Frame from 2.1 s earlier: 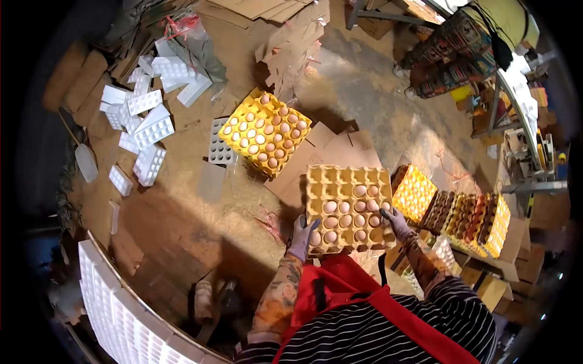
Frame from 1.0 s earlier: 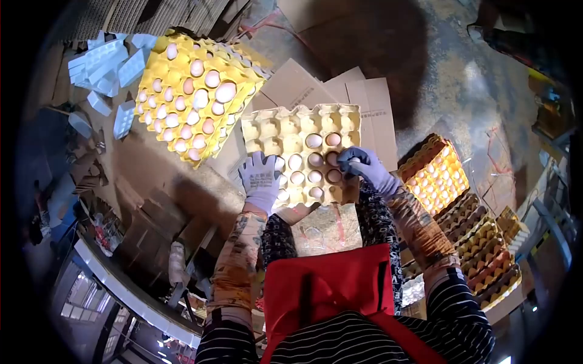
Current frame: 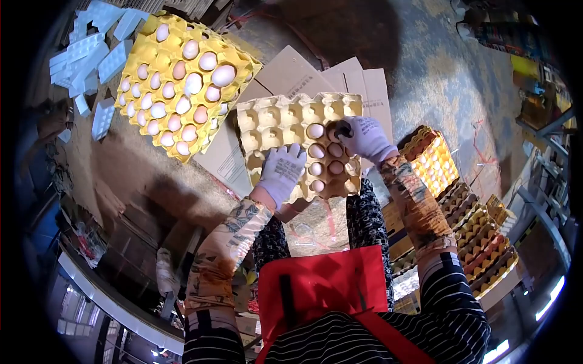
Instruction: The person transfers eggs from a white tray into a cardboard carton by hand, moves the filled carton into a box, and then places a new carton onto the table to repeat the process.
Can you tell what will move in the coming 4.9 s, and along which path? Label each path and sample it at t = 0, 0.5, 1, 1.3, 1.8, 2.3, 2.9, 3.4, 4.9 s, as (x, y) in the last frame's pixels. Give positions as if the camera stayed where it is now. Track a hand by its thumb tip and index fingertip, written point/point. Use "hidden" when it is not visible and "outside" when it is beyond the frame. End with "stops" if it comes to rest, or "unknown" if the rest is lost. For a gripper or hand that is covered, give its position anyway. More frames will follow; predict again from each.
light brown egg: (335, 132) (348, 144) hidden hidden hidden hidden hidden hidden (176, 43)
pair of pale eggs: hidden hidden hidden (184, 111) (149, 47) (151, 54) stops
left hand: (295, 165)/(298, 159) (303, 163)/(299, 155) (299, 166)/(296, 154) (171, 133)/(167, 119) (133, 46)/(133, 38) (237, 216)/(227, 201) (252, 208)/(244, 194) (276, 200)/(271, 184) (263, 208)/(264, 203)
right hand: (339, 137)/(342, 128) (356, 152)/(341, 136) (314, 155)/(317, 150) (319, 161)/(320, 155) (311, 164)/(313, 149) (148, 54)/(146, 41) (269, 126)/(267, 112) (295, 180)/(292, 170) (273, 191)/(271, 181)

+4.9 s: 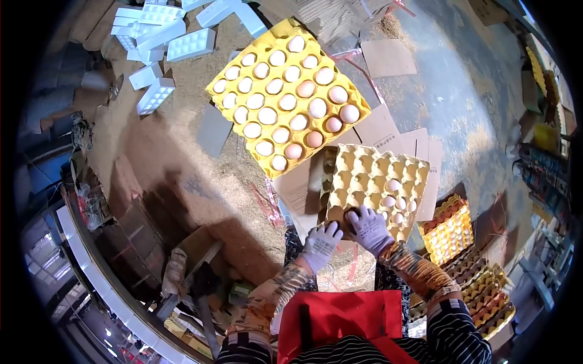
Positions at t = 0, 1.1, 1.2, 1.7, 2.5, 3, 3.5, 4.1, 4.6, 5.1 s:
beige cardboard egg tray: (377, 191) (377, 191) (377, 191) (374, 197) (321, 240) (352, 218) (351, 225) (307, 242) (311, 232) (313, 237)
pair of pinkish eggs: (353, 215) (284, 31) (284, 31) (284, 31) (284, 31) (284, 31) (284, 31) (284, 31) (284, 31) hidden
left hand: (334, 239)/(336, 234) (287, 157)/(284, 142) (309, 193)/(304, 172) (339, 207)/(329, 193) (280, 271)/(276, 263) (305, 231)/(301, 225) (308, 237)/(305, 226) (291, 274)/(290, 270) (284, 265)/(283, 262) (294, 275)/(295, 268)
right hand: (351, 225)/(353, 216) (294, 36)/(298, 38) (354, 84)/(362, 74) (409, 220)/(410, 216) (376, 259)/(378, 245) (398, 244)/(401, 233) (395, 248)/(397, 245) (378, 239)/(374, 230) (412, 198)/(410, 192) (362, 230)/(364, 214)

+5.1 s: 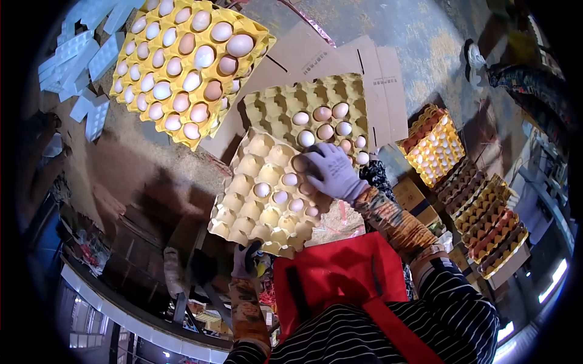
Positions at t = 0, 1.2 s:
beige cardboard egg tray: (269, 194) (388, 155)
left hand: (259, 242)/(260, 234) (359, 161)/(358, 143)
right hand: (310, 174)/(306, 154) (421, 188)/(412, 190)

